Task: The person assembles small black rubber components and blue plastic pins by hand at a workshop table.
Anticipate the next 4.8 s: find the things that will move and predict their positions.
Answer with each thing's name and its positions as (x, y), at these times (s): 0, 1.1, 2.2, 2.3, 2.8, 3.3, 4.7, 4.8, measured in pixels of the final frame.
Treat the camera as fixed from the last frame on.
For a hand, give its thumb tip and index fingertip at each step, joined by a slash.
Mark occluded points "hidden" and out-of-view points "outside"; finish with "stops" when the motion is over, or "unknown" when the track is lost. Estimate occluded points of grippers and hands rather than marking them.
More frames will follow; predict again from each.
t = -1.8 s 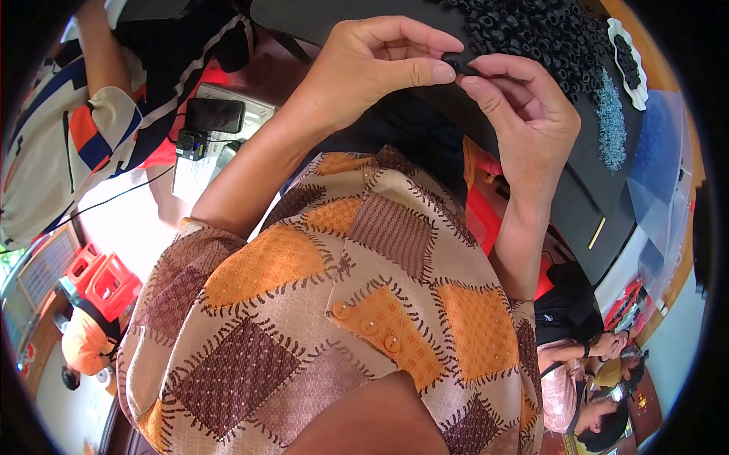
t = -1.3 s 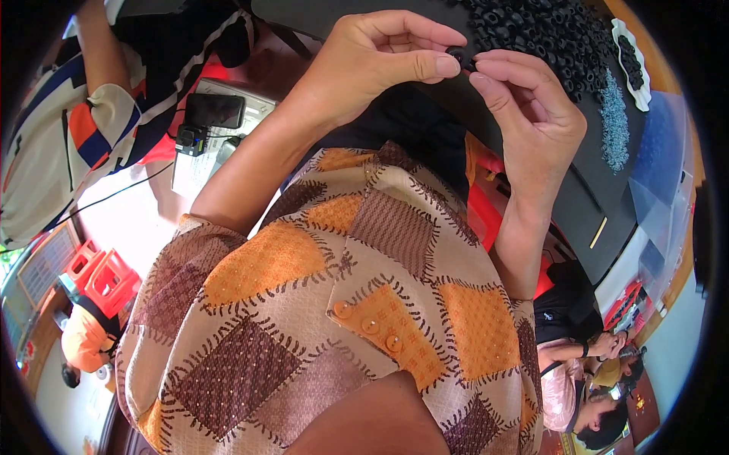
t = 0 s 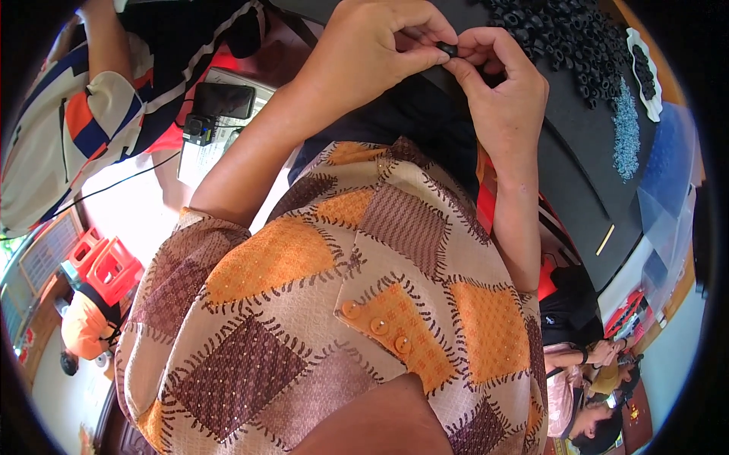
black rounded housing: (445, 49) (457, 59) (450, 51) (450, 50) (473, 40) (502, 28) (552, 111) (620, 134)
left hand: (442, 55)/(443, 38) (445, 65)/(446, 48) (453, 61)/(456, 43) (451, 58)/(452, 42) (448, 64)/(455, 48) (489, 31)/(491, 21) (515, 88)/(517, 92) (501, 72)/(509, 73)
right hand: (451, 59)/(460, 41) (497, 78)/(500, 86) (519, 79)/(518, 99) (561, 69)/(544, 101) (462, 38)/(484, 75) (515, 47)/(532, 20) (544, 122)/(563, 101) (615, 137)/(633, 128)

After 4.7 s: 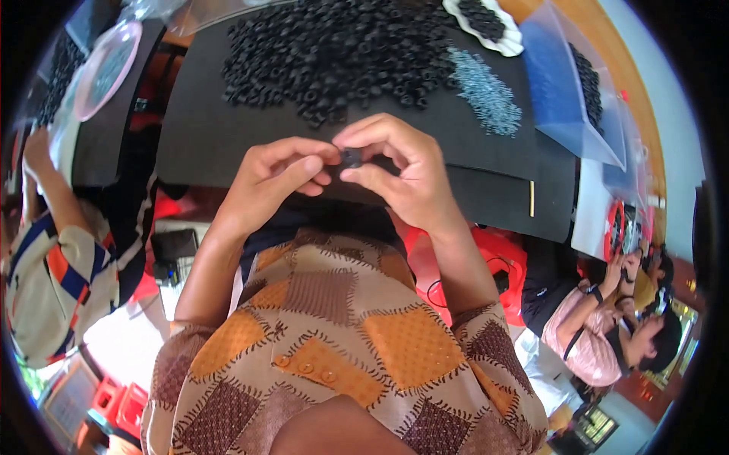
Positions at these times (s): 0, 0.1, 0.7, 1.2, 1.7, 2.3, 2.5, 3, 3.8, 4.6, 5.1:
black rounded housing: (351, 158) (426, 120) hidden hidden hidden hidden hidden hidden hidden hidden hidden
black rounded housing: hidden hidden hidden hidden hidden hidden hidden hidden (301, 111) (276, 131) (272, 128)
left hand: (318, 162)/(332, 158) (304, 158)/(319, 147) (307, 114)/(374, 130) (368, 226)/(389, 181) (387, 211)/(395, 192) (378, 248)/(390, 203) (317, 120)/(316, 109) (328, 48)/(320, 42) (280, 111)/(306, 102) (272, 141)/(278, 119) (259, 135)/(271, 114)
right hand: (353, 170)/(353, 144) (424, 127)/(434, 103) (302, 260)/(303, 250) (365, 211)/(349, 191) (376, 238)/(364, 225) (376, 265)/(357, 254) (414, 198)/(404, 186) (434, 159)/(431, 151) (307, 119)/(298, 98) (437, 105)/(440, 97) (476, 88)/(476, 87)

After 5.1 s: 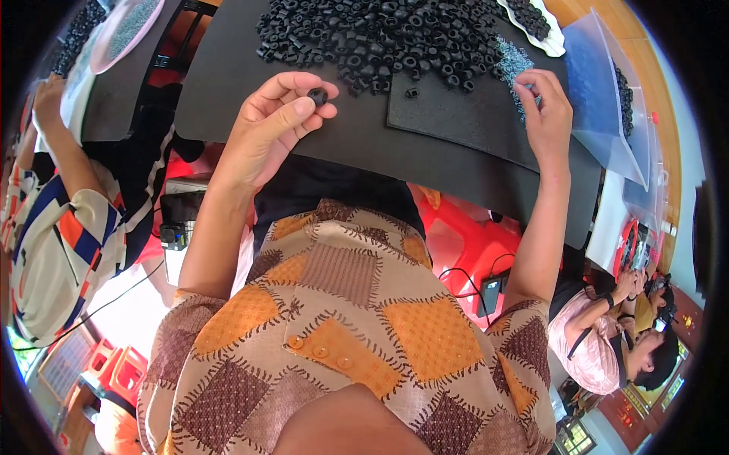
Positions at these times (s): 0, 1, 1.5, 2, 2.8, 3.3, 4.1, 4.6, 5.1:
black rounded housing: (317, 97) (442, 113) hidden hidden (340, 104) (334, 132) (326, 111) (336, 117) (334, 125)
small black plunger insert: (411, 92) hidden hidden hidden hidden hidden hidden (354, 122) (340, 129)
small bluish coil spring: hidden (485, 105) (488, 104) (420, 118) (361, 108) (336, 135) (328, 108) (341, 117) hidden
left hand: (303, 102)/(316, 82) (456, 126)/(453, 112) (481, 102)/(475, 101) (414, 123)/(412, 115) (332, 119)/(340, 84) (331, 146)/(334, 120) (311, 125)/(322, 96) (331, 133)/(328, 101) (330, 139)/(330, 118)
right hand: (516, 85)/(516, 84) (495, 110)/(496, 104) (507, 108)/(509, 103) (433, 127)/(433, 110) (372, 115)/(372, 107) (343, 139)/(340, 131) (427, 92)/(429, 81) (366, 128)/(365, 114) (350, 135)/(352, 129)

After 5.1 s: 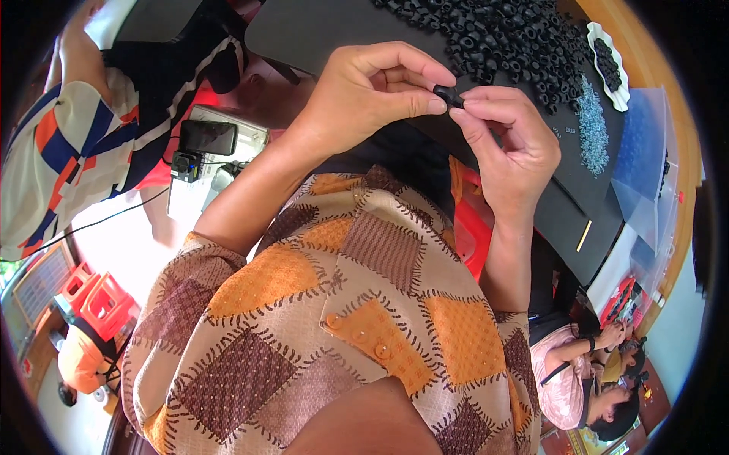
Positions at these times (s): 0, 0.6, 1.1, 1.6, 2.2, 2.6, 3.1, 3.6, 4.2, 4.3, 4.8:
black rounded housing: (444, 94) (389, 64) (394, 72) (406, 79) (410, 80) (413, 81) (412, 77) (438, 57) (445, 76) (447, 85) (436, 89)
small black plunger insert: (457, 101) (396, 67) (402, 72) hidden hidden hidden hidden hidden (445, 87) (447, 96) (436, 99)
left hand: (434, 106)/(443, 85) (381, 64)/(390, 37) (398, 75)/(408, 47) (404, 88)/(407, 69) (408, 96)/(409, 79) (409, 89)/(407, 74) (412, 84)/(410, 67) (428, 64)/(435, 56) (432, 68)/(441, 74) (439, 75)/(442, 84) (426, 82)/(438, 88)
right hand: (456, 111)/(466, 106) (396, 75)/(405, 59) (407, 77)/(414, 71) (422, 75)/(428, 73) (421, 60)/(439, 106) (448, 60)/(461, 70) (425, 83)/(430, 64) (422, 81)/(433, 40) (429, 93)/(444, 63) (430, 97)/(445, 68) (423, 113)/(431, 72)

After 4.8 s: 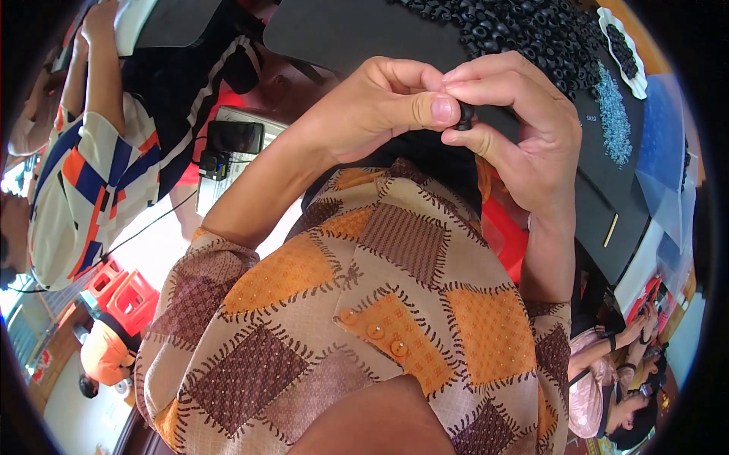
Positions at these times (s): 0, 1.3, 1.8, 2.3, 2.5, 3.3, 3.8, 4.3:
black rounded housing: (464, 114) (449, 99) (458, 88) (496, 130) (492, 142) hidden hidden hidden
left hand: (453, 108)/(465, 110) (442, 106)/(441, 89) (454, 105)/(448, 92) (474, 127)/(480, 131) (482, 132)/(483, 138) (486, 96)/(495, 84) (503, 107)/(472, 112) (527, 79)/(529, 70)
right hand: (452, 138)/(457, 97) (489, 115)/(499, 142) (574, 120)/(564, 105) (475, 143)/(485, 114) (482, 161)/(498, 131) (557, 179)/(558, 169) (611, 159)/(616, 154) (601, 145)/(606, 147)

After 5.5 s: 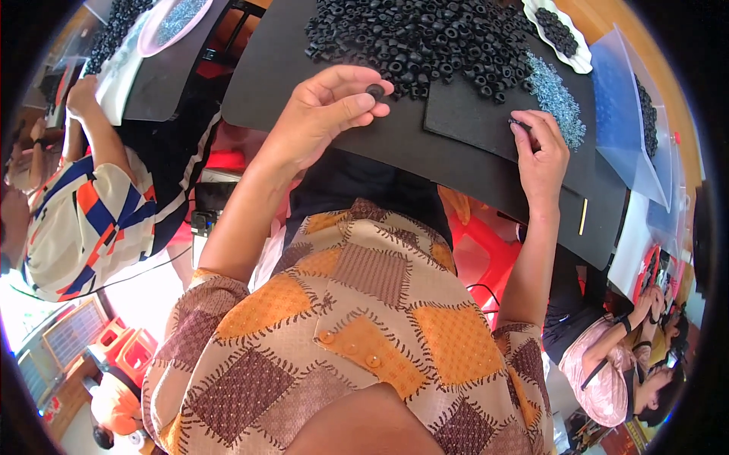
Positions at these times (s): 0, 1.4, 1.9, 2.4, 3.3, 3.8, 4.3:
black rounded housing: (375, 92) (396, 108) (389, 107) (387, 115) (368, 98) (377, 106) (380, 112)
small black plunger insert: hidden (453, 104) (453, 104) (454, 104) (456, 103) (410, 108) (394, 115)
small bluish coil spring: hidden hidden (530, 112) (392, 113) (372, 96) (383, 106) (388, 113)
left hand: (369, 98)/(376, 78) (392, 122)/(398, 95) (377, 114)/(386, 93) (376, 124)/(382, 102) (354, 110)/(364, 84) (364, 120)/(373, 90) (373, 128)/(376, 100)
right hand: (517, 126)/(519, 116) (526, 114)/(533, 103) (530, 118)/(532, 112) (403, 116)/(401, 109) (463, 112)/(463, 89) (409, 118)/(415, 102) (400, 123)/(401, 108)

